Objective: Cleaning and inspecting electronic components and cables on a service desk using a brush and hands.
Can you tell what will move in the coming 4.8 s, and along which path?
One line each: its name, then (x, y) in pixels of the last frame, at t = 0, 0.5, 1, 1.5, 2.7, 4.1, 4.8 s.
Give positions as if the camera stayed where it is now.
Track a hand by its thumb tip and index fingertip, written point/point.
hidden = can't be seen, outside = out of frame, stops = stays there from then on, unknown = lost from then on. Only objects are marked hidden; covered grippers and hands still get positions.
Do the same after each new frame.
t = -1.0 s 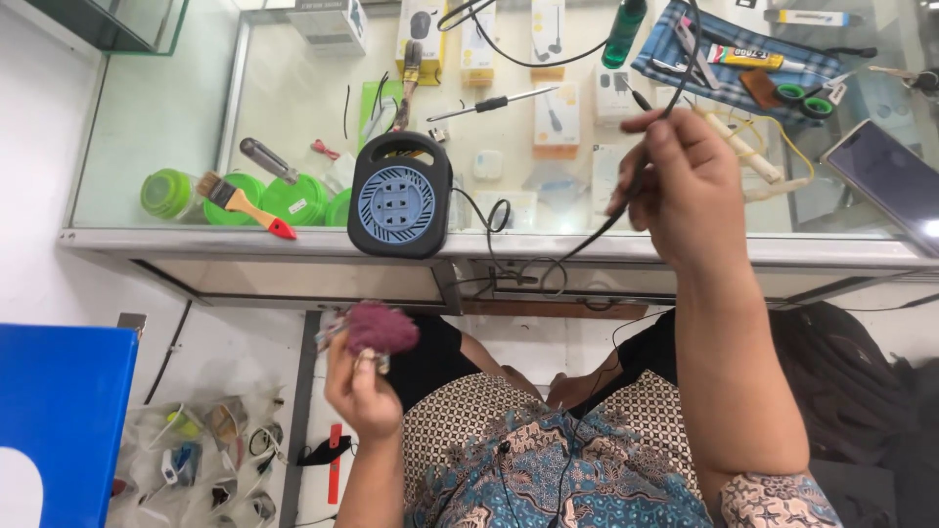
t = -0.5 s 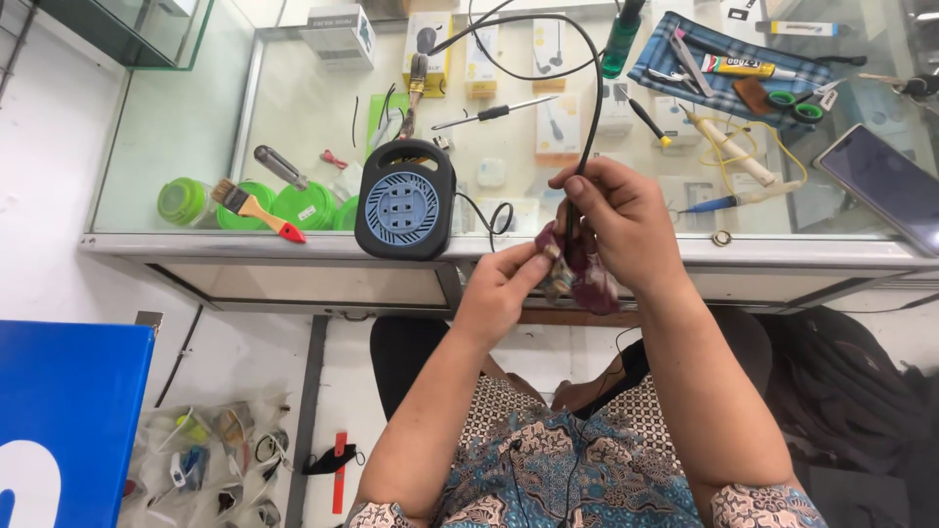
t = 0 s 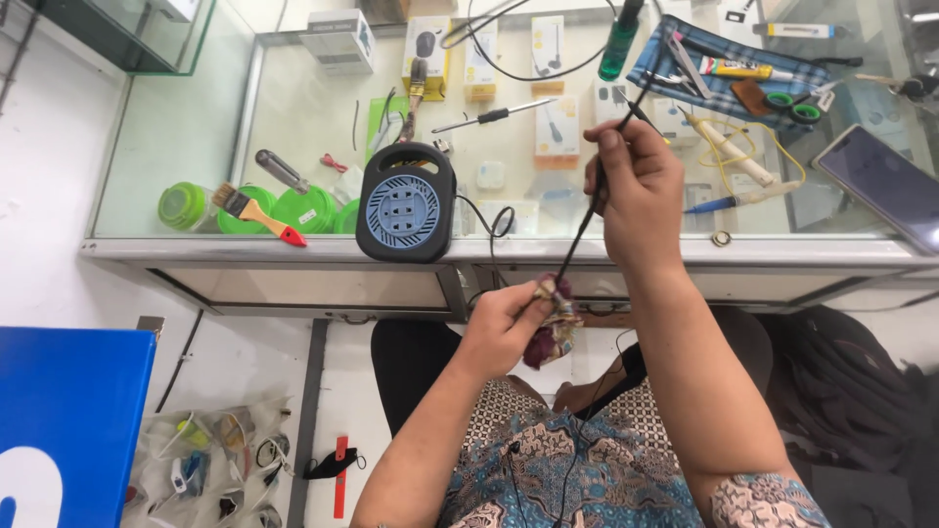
maroon patterned cloth rag: (550, 320) (548, 320) (562, 338) (533, 363) (552, 289) (552, 321) (534, 374)
long black cable: (602, 176) (560, 219) (567, 169) (557, 108) (570, 200) (518, 223) (580, 108)
left hand: (552, 298)/(540, 320) (535, 292)/(524, 329) (556, 326)/(537, 357) (520, 362)/(532, 359) (536, 261)/(537, 244) (523, 304)/(535, 328) (509, 373)/(522, 372)
right hand: (614, 128)/(596, 132) (563, 224)/(548, 216) (564, 138)/(559, 149) (565, 51)/(554, 69) (547, 217)/(537, 214) (518, 253)/(516, 269) (576, 52)/(572, 84)

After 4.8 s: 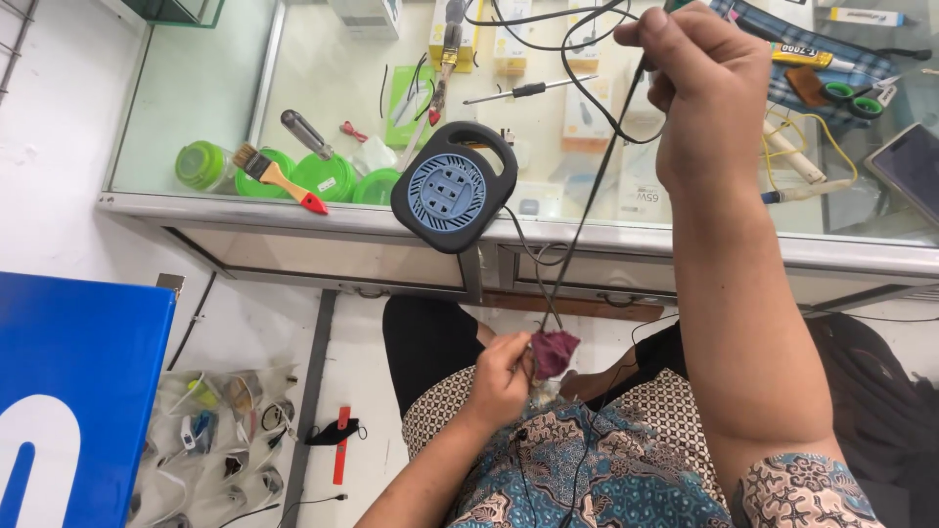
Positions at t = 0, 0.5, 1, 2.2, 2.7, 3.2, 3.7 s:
maroon patterned cloth rag: (550, 361) (548, 357) (438, 319) (479, 280) (507, 310) (390, 130) (390, 127)
long black cable: (634, 85) (604, 185) (694, 176) (649, 233) (625, 208) (631, 185) (615, 219)
left hand: (529, 359)/(543, 359) (533, 343)/(539, 351) (404, 313)/(410, 309) (479, 268)/(470, 260) (495, 284)/(505, 276) (332, 159)/(335, 168) (282, 196)/(265, 165)
right hand: (644, 20)/(634, 57) (613, 168)/(584, 173) (705, 184)/(681, 181) (645, 261)/(660, 239) (578, 257)/(571, 226) (566, 253)/(591, 251) (560, 287)/(551, 287)

